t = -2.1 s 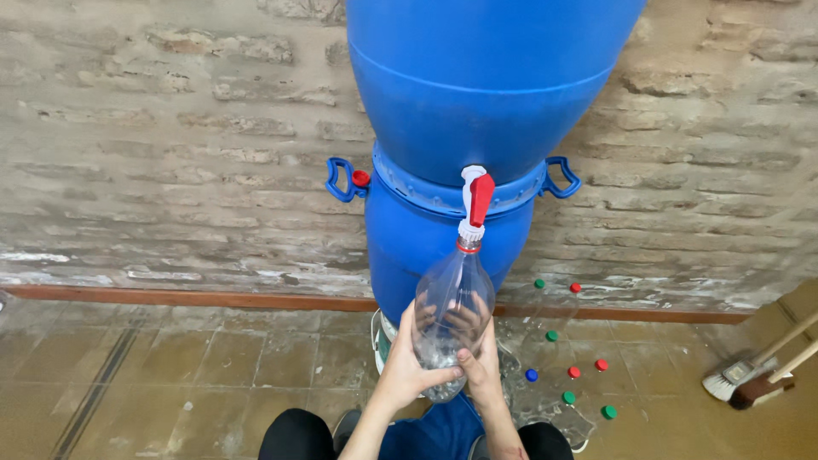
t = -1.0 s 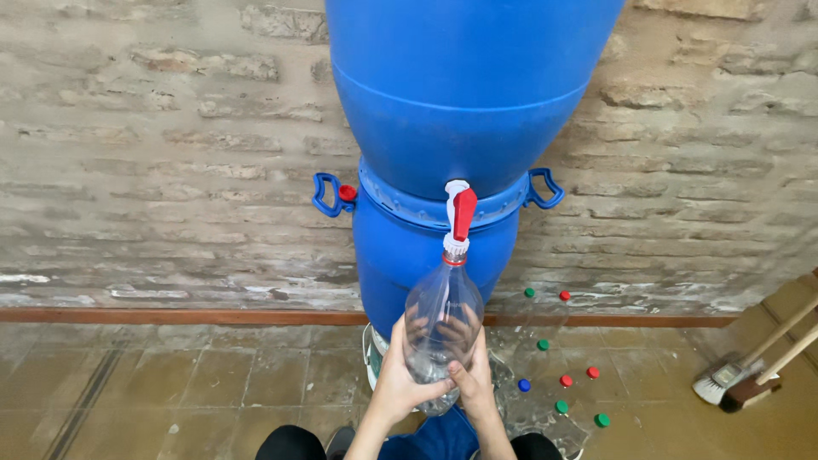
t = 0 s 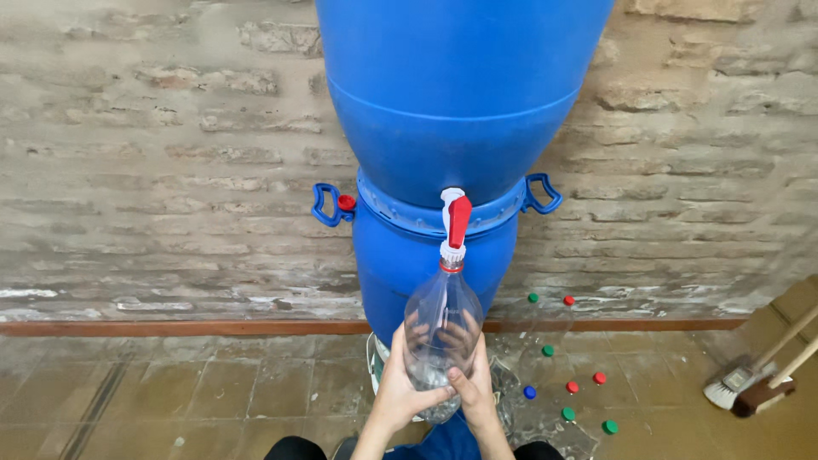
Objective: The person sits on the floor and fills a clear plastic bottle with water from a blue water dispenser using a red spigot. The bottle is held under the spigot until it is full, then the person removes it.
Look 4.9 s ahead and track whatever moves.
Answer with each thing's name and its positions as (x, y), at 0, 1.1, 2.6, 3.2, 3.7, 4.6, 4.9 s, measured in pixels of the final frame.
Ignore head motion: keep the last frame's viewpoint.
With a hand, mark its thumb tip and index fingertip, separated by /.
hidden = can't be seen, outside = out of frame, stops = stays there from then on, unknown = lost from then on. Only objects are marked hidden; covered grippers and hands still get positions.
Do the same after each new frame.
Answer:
left hand: (456, 384)/(418, 315) (457, 356)/(416, 284) (459, 359)/(413, 285) (461, 360)/(416, 286) (455, 356)/(414, 286) stops
right hand: (452, 368)/(464, 313) (472, 342)/(479, 284) (467, 343)/(482, 290) (469, 342)/(482, 296) stops

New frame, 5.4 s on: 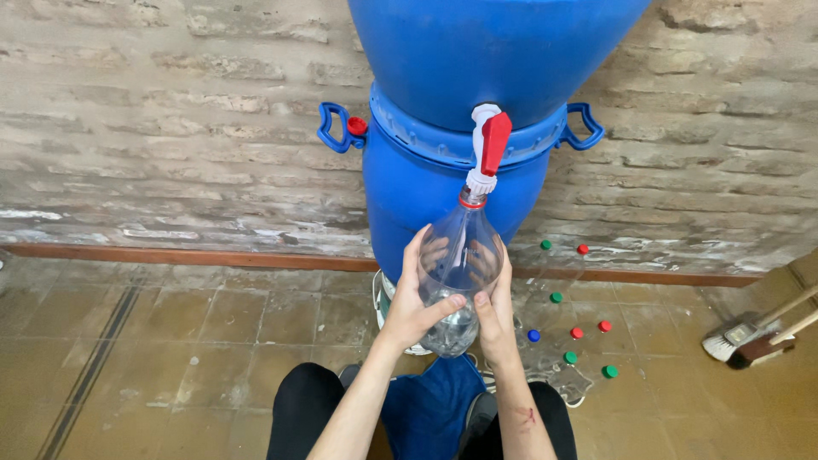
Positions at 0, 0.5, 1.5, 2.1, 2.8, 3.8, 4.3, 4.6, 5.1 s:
right hand: (479, 291)/(502, 237) (480, 288)/(500, 236) (481, 288)/(500, 237) (482, 289)/(500, 237) (481, 286)/(498, 236) (482, 287)/(499, 237) (431, 316)/(499, 234) stops

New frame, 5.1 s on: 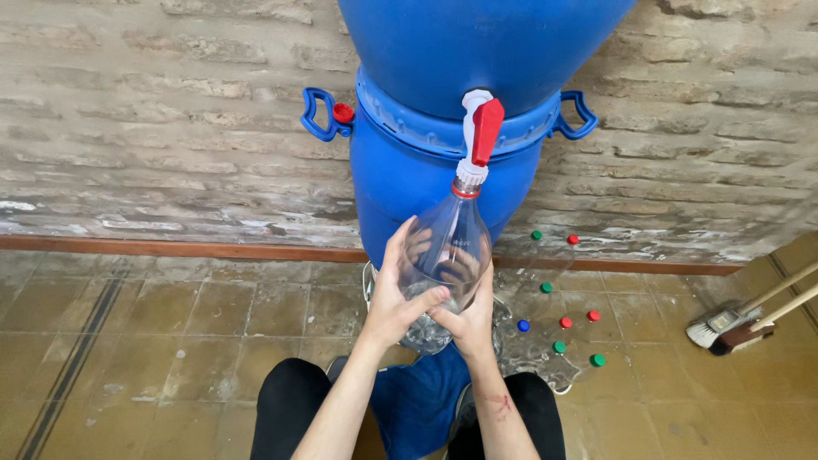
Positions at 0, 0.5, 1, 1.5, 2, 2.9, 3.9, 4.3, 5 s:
left hand: (451, 291)/(412, 216) (453, 301)/(425, 225) (456, 298)/(427, 227) (458, 297)/(430, 227) (455, 295)/(423, 220) stops
right hand: (419, 307)/(490, 236) (426, 310)/(492, 234) (447, 301)/(492, 233) (472, 296)/(486, 232) stops

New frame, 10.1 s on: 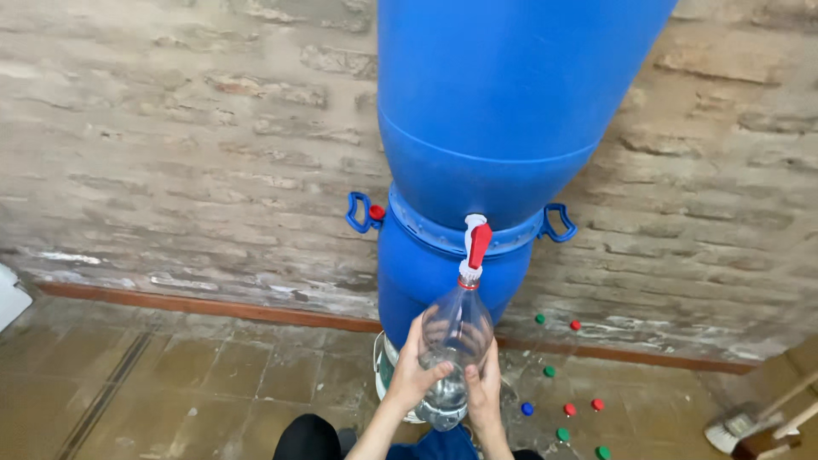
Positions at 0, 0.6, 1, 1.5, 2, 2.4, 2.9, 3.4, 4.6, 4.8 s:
left hand: (452, 364)/(437, 306) (453, 361)/(439, 303) (451, 361)/(436, 301) (458, 365)/(437, 300) (459, 365)/(437, 300) (459, 362)/(438, 300) (460, 358)/(438, 298) (458, 358)/(437, 298) (453, 357)/(433, 297) (452, 346)/(430, 292)
right hand: (468, 364)/(475, 321) (472, 364)/(485, 315) (469, 364)/(483, 313) (471, 365)/(485, 311) (475, 366)/(488, 313) (477, 366)/(488, 311) (475, 365)/(487, 312) (473, 366)/(485, 311) (429, 387)/(482, 308) (428, 376)/(482, 305)

